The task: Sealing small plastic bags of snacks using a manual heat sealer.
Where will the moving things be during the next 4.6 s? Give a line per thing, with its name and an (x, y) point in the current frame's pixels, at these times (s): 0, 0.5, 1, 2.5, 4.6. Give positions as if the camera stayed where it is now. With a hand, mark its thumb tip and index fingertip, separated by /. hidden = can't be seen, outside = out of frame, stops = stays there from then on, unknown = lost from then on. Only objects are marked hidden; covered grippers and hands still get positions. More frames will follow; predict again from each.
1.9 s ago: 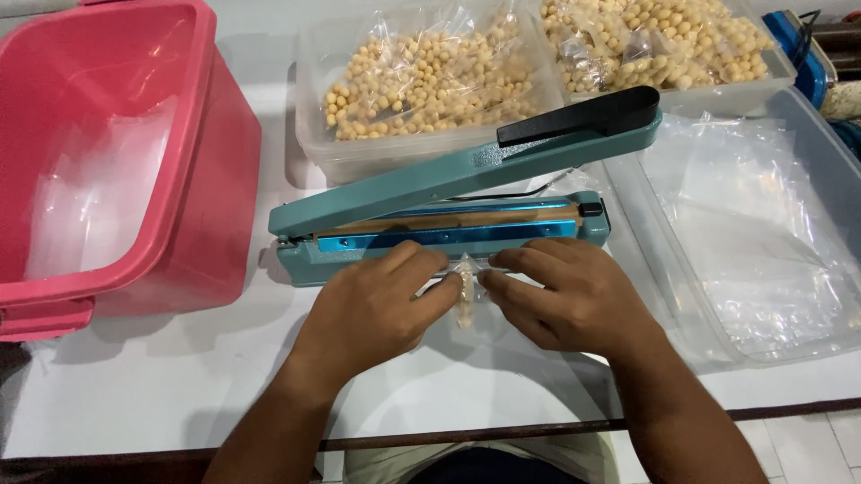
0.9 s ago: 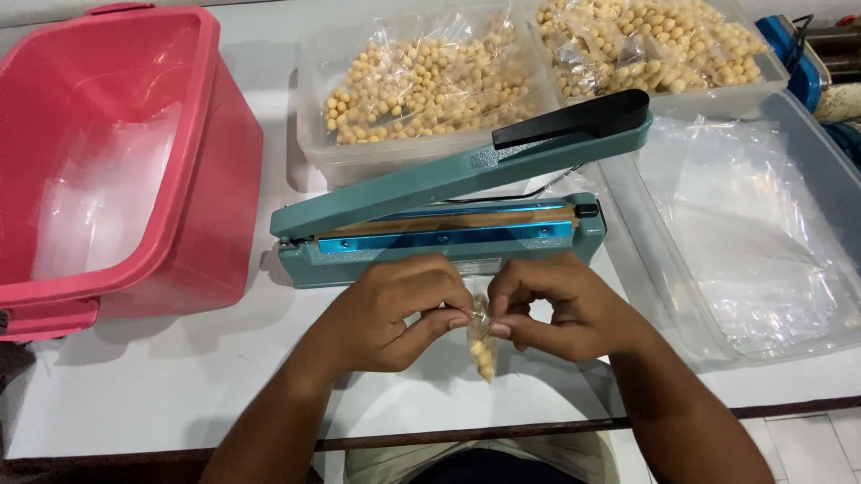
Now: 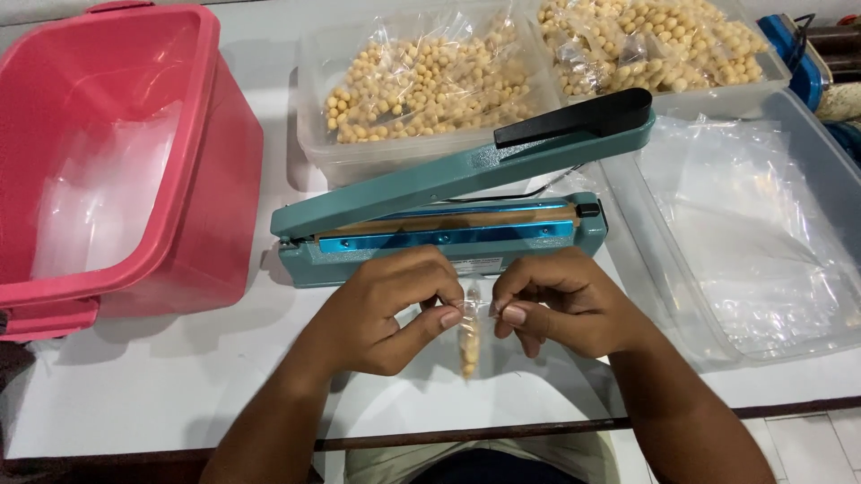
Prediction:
small clear bag of round snacks: (470, 333) (487, 318) (478, 312) (720, 37) hidden
left hand: (458, 305)/(463, 317) (460, 317)/(469, 251) (476, 303)/(459, 295) (484, 303)/(464, 260) (384, 58)/(352, 57)
right hand: (507, 313)/(496, 314) (515, 298)/(505, 305) (562, 326)/(534, 214) (729, 52)/(740, 39) (631, 451)/(673, 425)

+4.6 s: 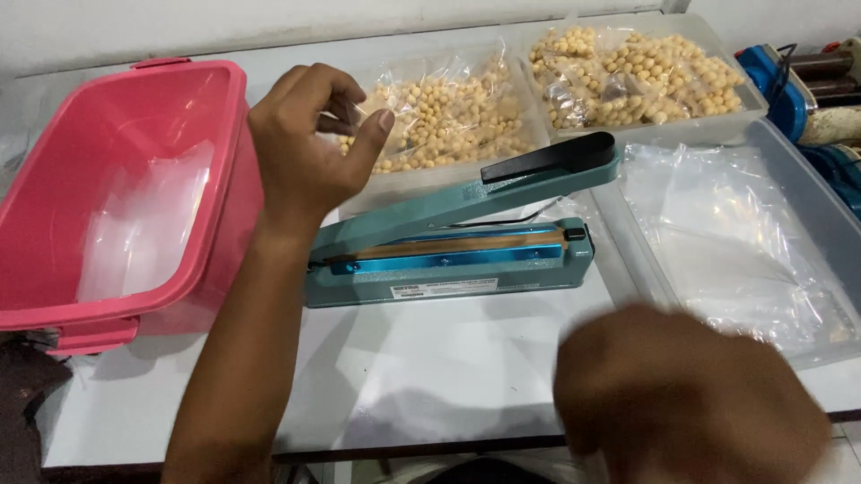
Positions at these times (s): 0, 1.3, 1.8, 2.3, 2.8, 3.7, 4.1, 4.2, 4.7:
small clear bag of round snacks: (369, 114) (459, 296) (459, 287) (464, 281) (454, 291) (462, 294) (465, 297) stops
left hand: (388, 111)/(362, 110) (480, 348)/(467, 282) (469, 320)/(455, 265) (462, 321)/(447, 256) (465, 322)/(456, 273) (463, 312)/(455, 290) (458, 297)/(457, 288) (460, 297)/(459, 289) (452, 287)/(458, 281)
right hand: (571, 423)/(608, 405) (471, 312)/(478, 287) (474, 316)/(480, 273) (473, 316)/(479, 277) (469, 326)/(473, 289) (487, 293)/(487, 288) (492, 287)/(490, 279) (492, 290)/(492, 273) (498, 286)/(498, 258)

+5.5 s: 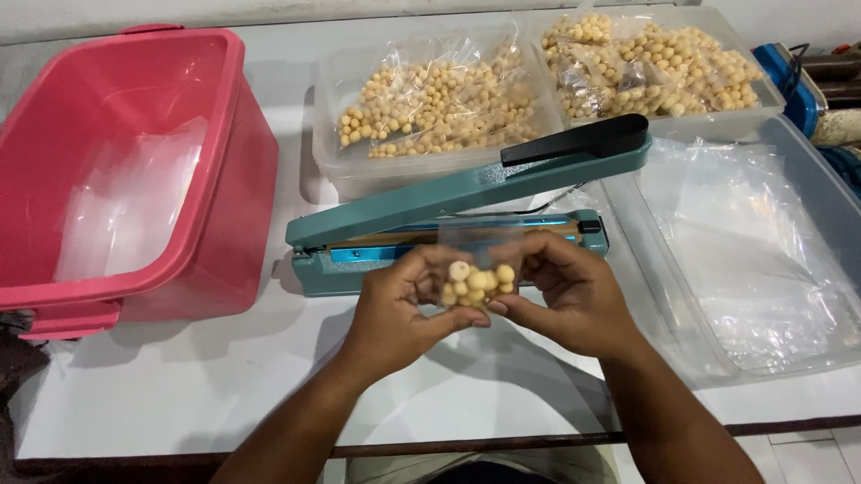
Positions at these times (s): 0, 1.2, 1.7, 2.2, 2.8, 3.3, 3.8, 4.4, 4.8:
left hand: (481, 322)/(465, 257) (486, 321)/(473, 268) (483, 311)/(470, 278) (470, 285)/(470, 269) (460, 275)/(459, 269) (454, 275)/(459, 262) (447, 266)/(453, 258) (433, 266)/(443, 266) (428, 262)/(444, 265)
right hand: (491, 305)/(494, 256) (486, 315)/(491, 276) (496, 291)/(499, 280) (499, 285)/(497, 273) (514, 268)/(505, 261) (517, 267)/(509, 250) (517, 262)/(508, 249) stops

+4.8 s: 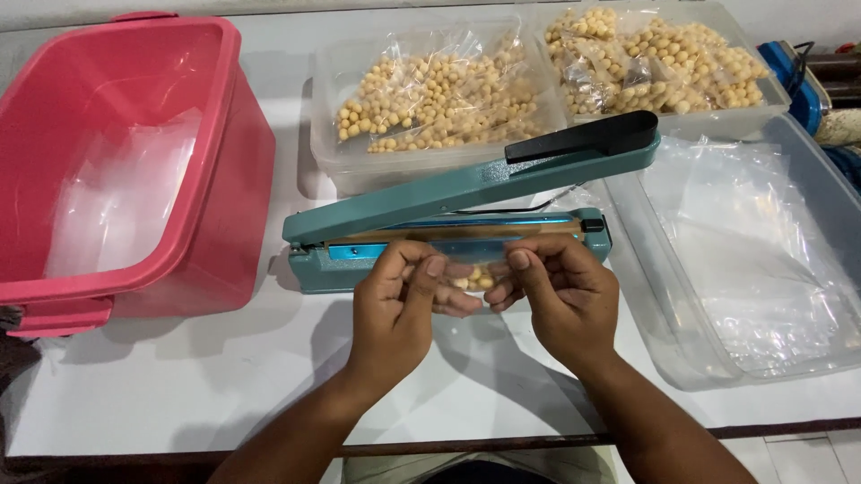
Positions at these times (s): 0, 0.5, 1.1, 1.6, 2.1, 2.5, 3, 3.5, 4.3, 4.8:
small clear bag of round snacks: (474, 270) (477, 270) (476, 286) (473, 293) (488, 285) (493, 291) (482, 289) (473, 277) (448, 254) (436, 257)
left hand: (430, 261)/(445, 263) (454, 276)/(446, 259) (436, 270)/(444, 269) (427, 274)/(438, 274) (460, 306)/(440, 253) (501, 326)/(495, 285) (492, 332)/(479, 301) (486, 312)/(473, 301) (459, 268)/(455, 287) (452, 264)/(449, 283)
right hand: (518, 256)/(509, 249) (507, 271)/(500, 254) (518, 269)/(513, 264) (517, 267)/(514, 266) (541, 248)/(538, 259) (538, 240)/(534, 257) (533, 237)/(529, 256) (540, 230)/(550, 220) (471, 280)/(462, 252) (427, 294)/(436, 228)

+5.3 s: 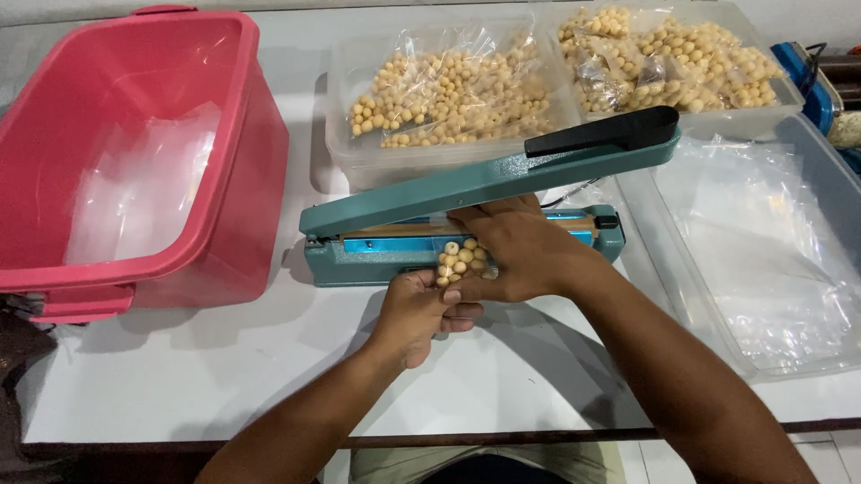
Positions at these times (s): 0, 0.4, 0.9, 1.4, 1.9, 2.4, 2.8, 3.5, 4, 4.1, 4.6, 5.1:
teal heat sealer with black-handled lever: (490, 180) (490, 180) (490, 180) (490, 180) (490, 180) (490, 180) (490, 180) (485, 184) (482, 198) (482, 202) (479, 211) (477, 214)
left hand: (465, 283)/(467, 281) (469, 287)/(472, 286) (465, 286)/(470, 286) (473, 286)/(475, 285) (477, 286)/(476, 285) (477, 276)/(479, 283) (474, 274)/(482, 277) (474, 273)/(483, 269) (475, 273)/(486, 276) stops
right hand: (453, 298)/(451, 216) (451, 296)/(451, 215) (448, 292)/(452, 212) (446, 286)/(454, 218) (443, 283)/(458, 221) (489, 326)/(485, 249) (568, 226)/(590, 157) (518, 178)/(548, 100) (521, 191)/(549, 127) (522, 194)/(549, 135) (524, 206)/(549, 163) (524, 211)/(549, 167)

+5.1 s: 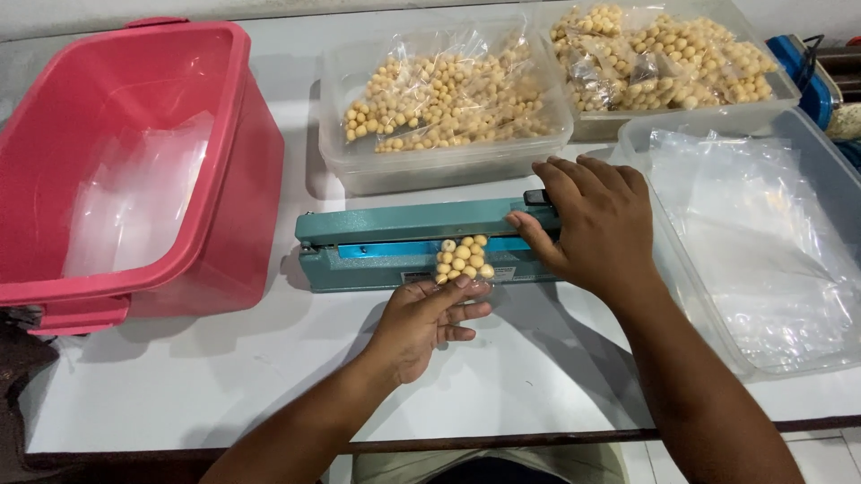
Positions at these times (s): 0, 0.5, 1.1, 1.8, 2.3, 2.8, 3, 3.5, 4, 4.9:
left hand: (467, 277)/(481, 280) (507, 333)/(509, 371) (478, 271)/(446, 199) (486, 278)/(447, 202) (489, 280)/(447, 203) (490, 281)/(446, 203) (490, 281)/(447, 204) (490, 284)/(447, 204) (498, 301)/(456, 216) (469, 277)/(482, 261)
right hand: (514, 214)/(538, 169) (504, 227)/(540, 162) stops

